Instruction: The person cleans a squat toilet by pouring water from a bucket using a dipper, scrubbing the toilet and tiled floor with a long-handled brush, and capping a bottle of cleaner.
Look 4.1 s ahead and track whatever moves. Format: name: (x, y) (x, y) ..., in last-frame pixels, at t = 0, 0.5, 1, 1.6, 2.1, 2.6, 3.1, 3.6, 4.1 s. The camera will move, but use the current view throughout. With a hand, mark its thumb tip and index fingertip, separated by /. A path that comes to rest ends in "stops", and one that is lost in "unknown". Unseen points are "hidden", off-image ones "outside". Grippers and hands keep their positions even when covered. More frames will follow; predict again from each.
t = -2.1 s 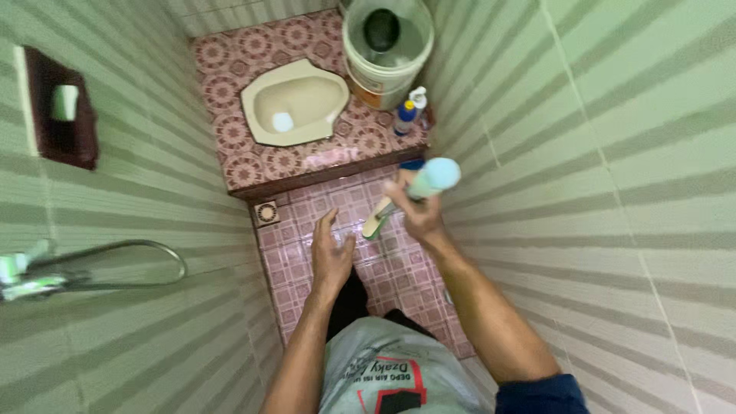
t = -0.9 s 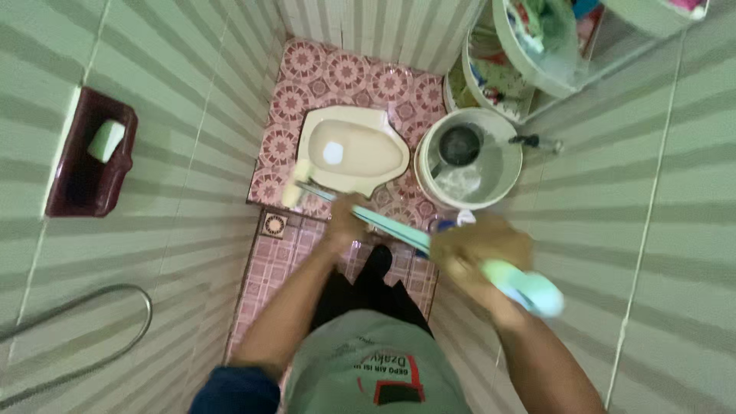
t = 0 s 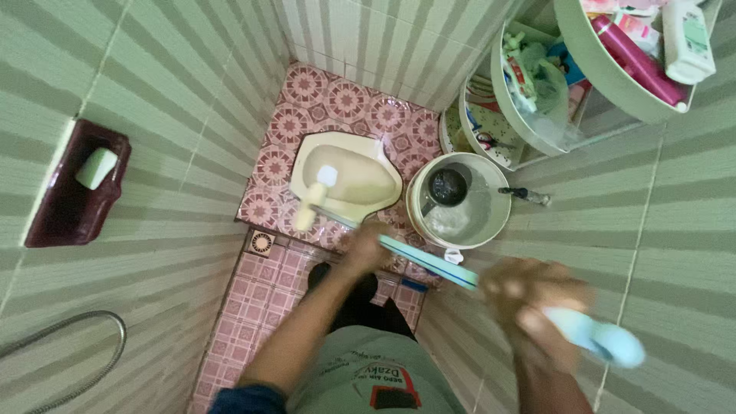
long-handled light blue scrub brush: (396, 246) (395, 256) (411, 264) (368, 259) (253, 305) (294, 323) (294, 373) outside outside
left hand: (395, 247)/(396, 233) (394, 251)/(389, 245) (403, 259)/(408, 252) (376, 269)/(378, 231) (237, 297)/(214, 259) (324, 299)/(302, 298) (322, 324)/(304, 319) outside outside
right hand: (528, 319)/(526, 326) (509, 338)/(507, 336) (559, 376)/(574, 383) (441, 361)/(472, 377) (255, 371)/(298, 395) (294, 401)/outside outside outside outside

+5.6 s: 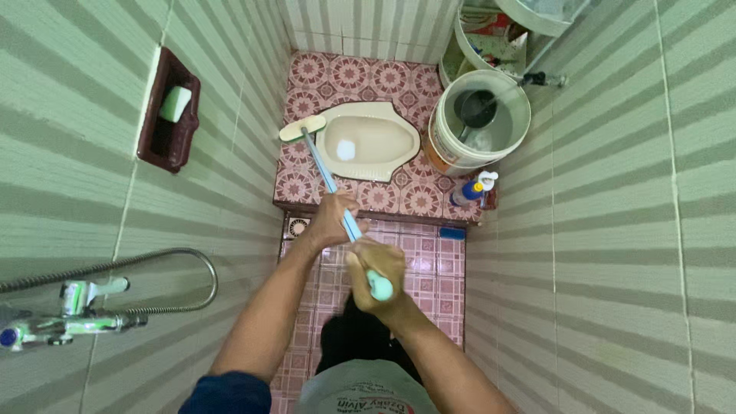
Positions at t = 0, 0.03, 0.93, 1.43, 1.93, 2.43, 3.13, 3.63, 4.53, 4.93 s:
long-handled light blue scrub brush: (332, 187) (332, 180) (360, 54) (394, 45) (401, 23) (395, 18) (449, 50) (467, 55) outside (468, 2)
left hand: (366, 224)/(347, 221) (363, 217)/(344, 213) (393, 115)/(374, 110) (413, 103)/(401, 99) (421, 89)/(410, 80) (373, 120)/(350, 74) (453, 89)/(434, 82) (471, 91)/(458, 91) (447, 95)/(431, 53) (403, 119)/(383, 78)
right hand: (354, 252)/(367, 273) (349, 243)/(364, 264) (389, 103)/(408, 120) (425, 79)/(437, 96) (422, 64)/(434, 81) (373, 101)/(390, 102) (458, 57)/(477, 74) (479, 74)/(494, 92) (493, 16)/(509, 36) (446, 63)/(461, 77)

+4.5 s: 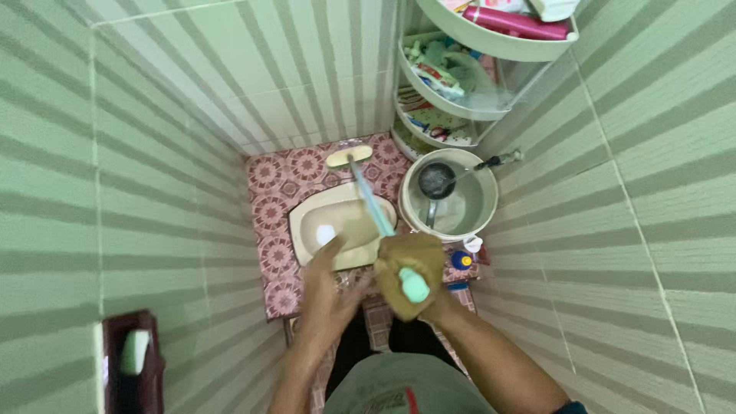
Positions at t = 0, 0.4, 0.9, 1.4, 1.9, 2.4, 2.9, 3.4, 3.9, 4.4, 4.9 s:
long-handled light blue scrub brush: (377, 214) (349, 238) (355, 234) (362, 234) (378, 236) (394, 241) (408, 258) (404, 247) (397, 238) (406, 251) (400, 262)
left hand: (367, 283)/(338, 241) (331, 309)/(298, 271) (378, 234)/(362, 241) (380, 241)/(360, 243) (393, 241)/(377, 239) (407, 252)/(395, 247) (423, 268)/(413, 259) (419, 257)/(405, 258) (414, 241)/(394, 243) (422, 255)/(405, 258) (417, 272)/(398, 267)
right hand: (377, 261)/(400, 280) (341, 323)/(363, 332) (359, 307)/(381, 316) (358, 292)/(375, 303) (377, 302)/(401, 317) (404, 319)/(424, 333) (416, 326)/(431, 346) (412, 312)/(428, 332) (412, 311)/(419, 317) (419, 311)/(427, 326) (422, 325)/(434, 342)

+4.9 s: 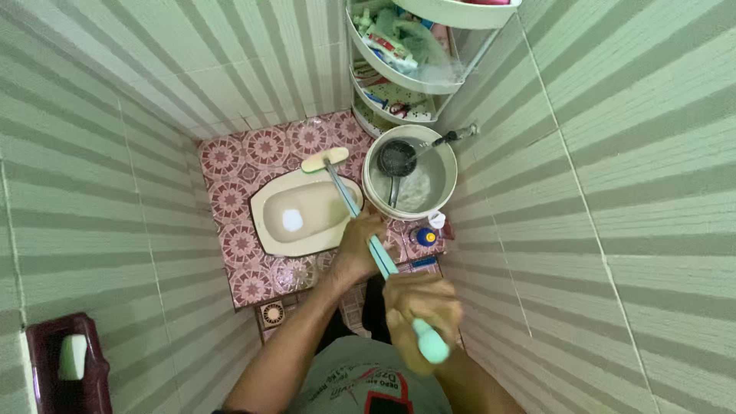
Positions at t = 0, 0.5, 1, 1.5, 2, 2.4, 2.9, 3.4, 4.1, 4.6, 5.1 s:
long-handled light blue scrub brush: (373, 241) (370, 225) (375, 218) (294, 238) (249, 221) (259, 208) (271, 223) (235, 226) (267, 297) outside outside
left hand: (393, 252)/(373, 247) (391, 238)/(374, 234) (396, 238)/(386, 227) (325, 236)/(302, 243) (282, 224)/(263, 228) (297, 213)/(277, 218) (315, 228)/(299, 234) (273, 229)/(258, 233) (299, 284)/(283, 290) outside outside
right hand: (390, 302)/(403, 318) (381, 283)/(396, 308) (415, 280)/(435, 292) (305, 289)/(324, 296) (252, 287)/(275, 294) (266, 275)/(287, 289) (266, 282)/(292, 295) (230, 285)/(253, 296) (284, 374)/(310, 375) outside outside

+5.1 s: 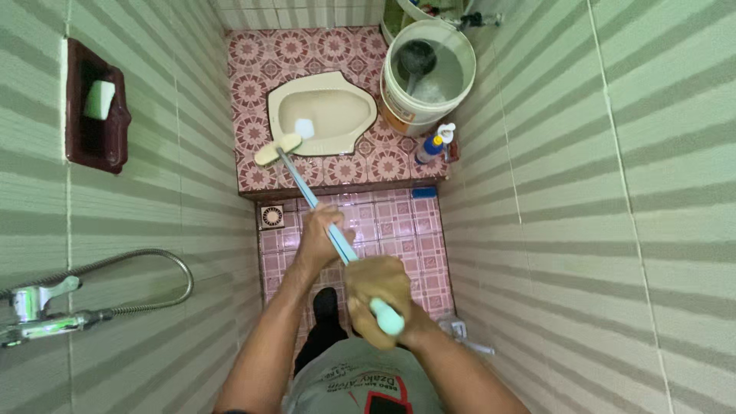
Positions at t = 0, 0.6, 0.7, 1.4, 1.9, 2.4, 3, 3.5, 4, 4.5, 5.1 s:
long-handled light blue scrub brush: (331, 229) (350, 298) (349, 295) (413, 317) (449, 311) (372, 221) (356, 100) (367, 79) (379, 86) (384, 89) (258, 87)
left hand: (354, 231)/(340, 240) (374, 288)/(350, 288) (373, 291)/(353, 291) (426, 309)/(406, 305) (451, 303)/(438, 299) (388, 225)/(374, 227) (377, 138)/(363, 133) (387, 119)/(370, 112) (391, 118)/(385, 117) (382, 125)/(373, 121) (290, 86)/(286, 91)
right hand: (355, 301)/(378, 309) outside (358, 405)/outside outside outside (417, 307)/(438, 310) (480, 86)/(482, 86) (502, 6)/(514, 34) (507, 1)/(513, 33) (519, 26)/(524, 55) (403, 47)/(402, 11)

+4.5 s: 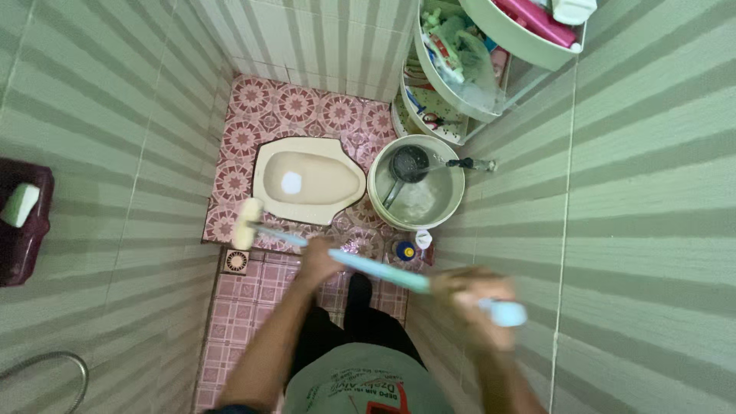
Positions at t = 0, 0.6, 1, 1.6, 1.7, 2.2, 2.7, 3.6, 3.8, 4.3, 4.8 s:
long-handled light blue scrub brush: (343, 258) (227, 221) (254, 208) (427, 258) (430, 250) (415, 244) (391, 231) outside outside outside outside
blue cleaner bottle with yellow cap: (404, 250) (404, 250) (404, 250) (404, 250) (404, 250) (404, 250) (416, 256) (470, 411) outside outside outside
left hand: (347, 259)/(339, 252) (254, 221)/(250, 224) (282, 210)/(273, 221) (373, 241)/(352, 239) (375, 235)/(365, 237) (375, 236)/(366, 245) (350, 217)/(341, 225) (453, 348)/(452, 340) (463, 386)/(466, 379) outside outside
right hand: (460, 300)/(466, 316) (348, 278)/(357, 229) (383, 261)/(388, 255) (384, 291)/(390, 290) (388, 292)/(395, 290) (412, 255)/(429, 249) (424, 260)/(435, 263) outside outside outside outside

